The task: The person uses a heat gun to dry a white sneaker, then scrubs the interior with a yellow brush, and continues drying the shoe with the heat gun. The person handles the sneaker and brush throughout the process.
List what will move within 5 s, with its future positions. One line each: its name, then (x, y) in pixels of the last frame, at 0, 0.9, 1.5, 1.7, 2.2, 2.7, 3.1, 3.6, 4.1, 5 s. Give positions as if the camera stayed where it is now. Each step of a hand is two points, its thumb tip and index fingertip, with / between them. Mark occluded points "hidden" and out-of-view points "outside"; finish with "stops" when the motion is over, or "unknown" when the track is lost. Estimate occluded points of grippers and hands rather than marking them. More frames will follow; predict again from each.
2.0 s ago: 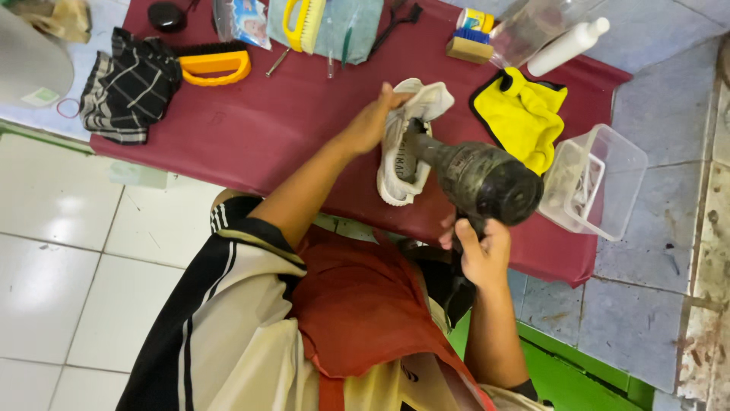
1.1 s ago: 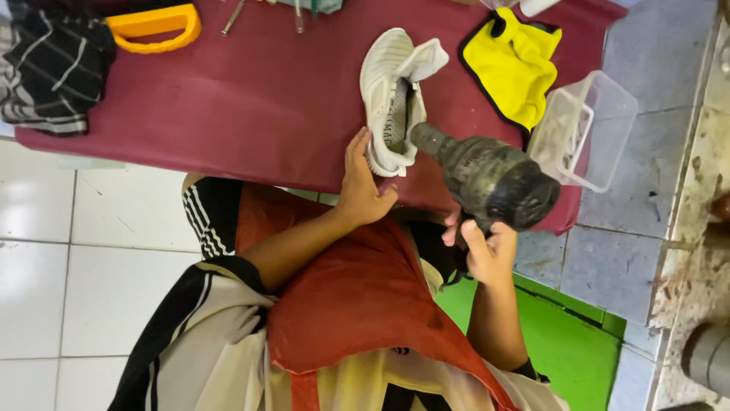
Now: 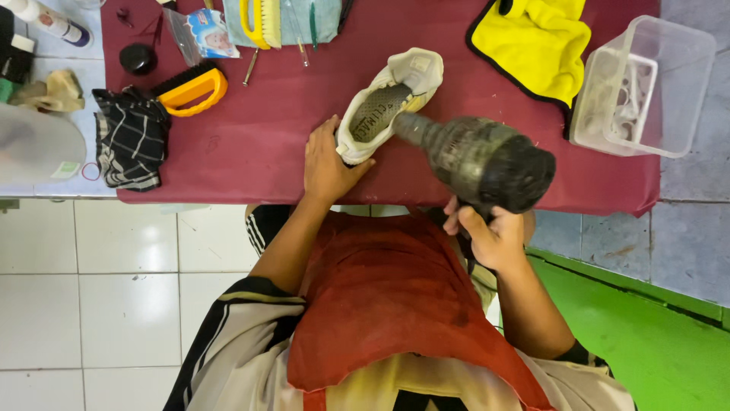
white sneaker: (387, 105) (383, 104) (381, 104) (378, 103) (384, 103) (382, 100) (383, 99) (372, 90) (372, 97) (371, 106)
gray and black heat gun: (479, 161) (445, 152) (455, 148) (454, 145) (452, 141) (461, 145) (470, 149) (460, 143) (457, 145) (495, 160)
left hand: (370, 170)/(337, 124) (365, 168)/(335, 122) (362, 169)/(332, 117) (362, 173)/(327, 112) (363, 169)/(338, 119) (362, 163)/(332, 122) (358, 158)/(326, 121) (349, 151)/(313, 121) (340, 148)/(313, 119) (324, 140)/(299, 112)
right hand: (460, 214)/(446, 221) (437, 205)/(424, 215) (441, 202)/(426, 209) (440, 199)/(426, 207) (439, 195)/(425, 203) (444, 196)/(430, 207) (453, 197)/(437, 207) (442, 195)/(426, 200) (435, 196)/(420, 202) (477, 205)/(461, 205)

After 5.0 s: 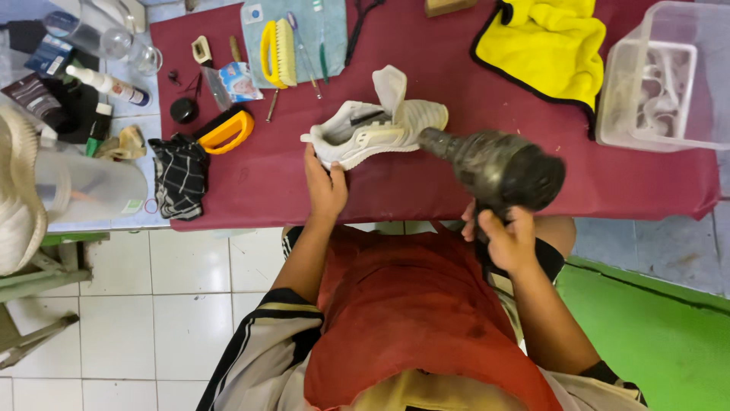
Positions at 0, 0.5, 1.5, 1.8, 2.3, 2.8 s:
white sneaker: (376, 128) (369, 134) (373, 136) (389, 141) (395, 150) (397, 150)
gray and black heat gun: (498, 169) (521, 176) (515, 163) (538, 182) (463, 188) (467, 191)
left hand: (336, 164)/(311, 141) (322, 146)/(308, 121) (329, 155)/(308, 126) (353, 192)/(331, 165) (377, 219)/(353, 186) (343, 182)/(341, 170)
right hand: (482, 215)/(469, 216) (503, 219)/(490, 230) (508, 216)/(490, 213) (523, 238)/(502, 220) (460, 241)/(450, 243) (462, 245)/(451, 246)

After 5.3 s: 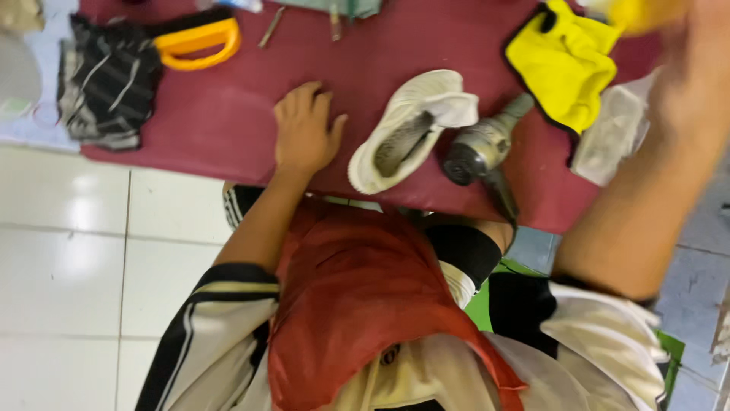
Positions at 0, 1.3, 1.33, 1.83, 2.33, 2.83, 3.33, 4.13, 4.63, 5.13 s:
white sneaker: (411, 129) (411, 129) (411, 129) (411, 129) (411, 130) (417, 117) (419, 156) (437, 161) (450, 160) (461, 158)
yellow scrub brush with pale bristles: hidden outside outside (728, 132) (707, 131) (408, 160) (451, 162) (467, 170) (449, 162) (450, 167)
left hand: (343, 125)/(331, 103) (356, 123)/(343, 105) (356, 123)/(343, 104) (346, 120)/(341, 110) (384, 150)/(384, 133) (393, 162)/(393, 151) (403, 187)/(412, 176) (428, 190)/(435, 185) (424, 191)/(439, 183) (429, 192)/(446, 186)

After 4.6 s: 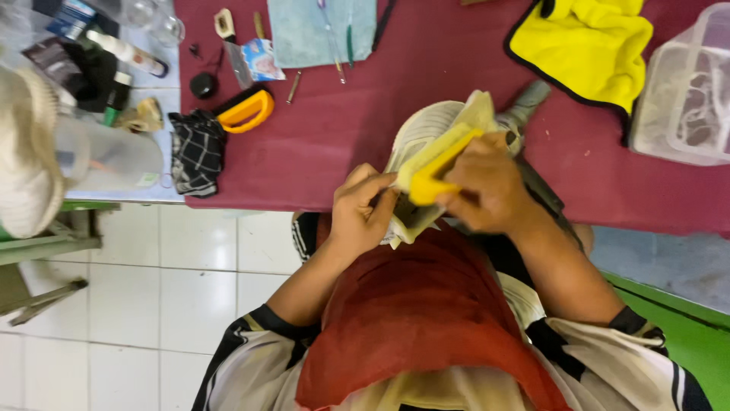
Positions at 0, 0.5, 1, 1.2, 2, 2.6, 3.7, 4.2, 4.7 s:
white sneaker: (427, 160) (430, 156) (431, 157) (438, 156) (441, 178) (421, 202) (405, 215) (405, 210) (410, 208)
yellow scrub brush with pale bristles: (439, 163) (441, 168) (446, 166) (451, 166) (474, 162) (439, 210) (437, 203) (426, 224) (423, 226)
left hand: (397, 190)/(406, 181) (397, 190)/(408, 182) (401, 192)/(410, 178) (406, 193)/(412, 181) (410, 199)/(421, 189) (402, 204)/(428, 198) (396, 205)/(414, 206) stops
right hand: (435, 216)/(445, 207) (433, 208)/(445, 203) (438, 198)/(452, 197) (443, 203)/(457, 200) (450, 227)/(461, 217) (456, 232)/(464, 229) (433, 262)/(458, 253) (437, 265)/(458, 261) (436, 260)/(473, 245)

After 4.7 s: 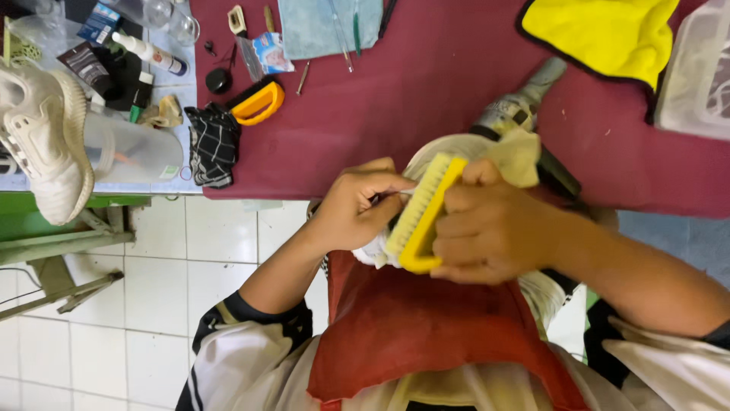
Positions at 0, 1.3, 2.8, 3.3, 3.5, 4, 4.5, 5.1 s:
white sneaker: (416, 196) (424, 221) (419, 229) (421, 233) (421, 230) (422, 237) (415, 234) (424, 236)
yellow scrub brush with pale bristles: (428, 212) (461, 160) (460, 168) (471, 167) (470, 154) (468, 171) (460, 188) (455, 177)
left hand: (399, 196)/(419, 194) (406, 203)/(421, 199) (404, 209)/(418, 205) (407, 210)/(421, 201) (408, 209)/(422, 203) (412, 216)/(425, 211) (410, 215)/(421, 205) (404, 216)/(413, 206)
right hand: (441, 246)/(479, 230) (457, 233)/(480, 225) (460, 245)/(482, 232) (469, 251)/(492, 233) (466, 244)/(505, 224) (471, 256)/(516, 240) (461, 268)/(481, 259) (460, 237)/(491, 227)

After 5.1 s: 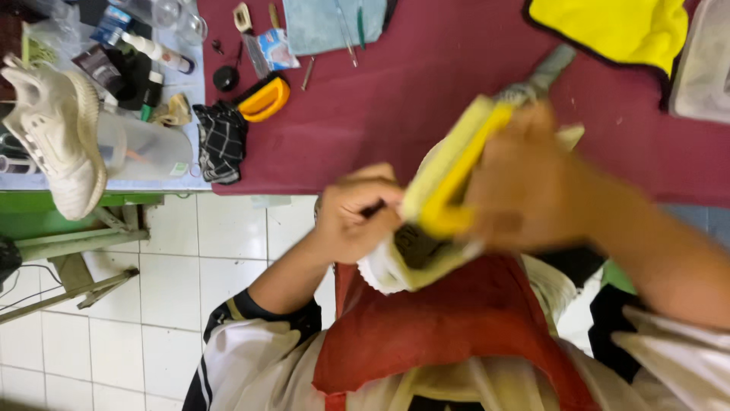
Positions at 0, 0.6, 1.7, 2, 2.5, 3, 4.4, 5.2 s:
white sneaker: (424, 226) (429, 182) (402, 74) (385, 84) (389, 77) (407, 74) (458, 87) (453, 90)
gray and black heat gun: (526, 94) (526, 94) (526, 94) (526, 94) (526, 94) (481, 118) (485, 98) (472, 107)
yellow scrub brush with pale bristles: (457, 168) (531, 132) (497, 32) (321, 14) (322, 30) stops
left hand: (404, 207)/(413, 196) (383, 192)/(393, 181) (379, 121)/(374, 101) (376, 132)/(369, 108) (379, 135)/(372, 110) (423, 158)/(382, 100) (449, 107)/(443, 99) (432, 109)/(438, 88)
right hand: (460, 226)/(492, 216) (526, 191)/(544, 185) (500, 56)/(490, 52) (295, 44)/(298, 37) (421, 66)/(415, 50) (524, 160)/(558, 154) (545, 174)/(538, 169) (544, 179)/(530, 170)

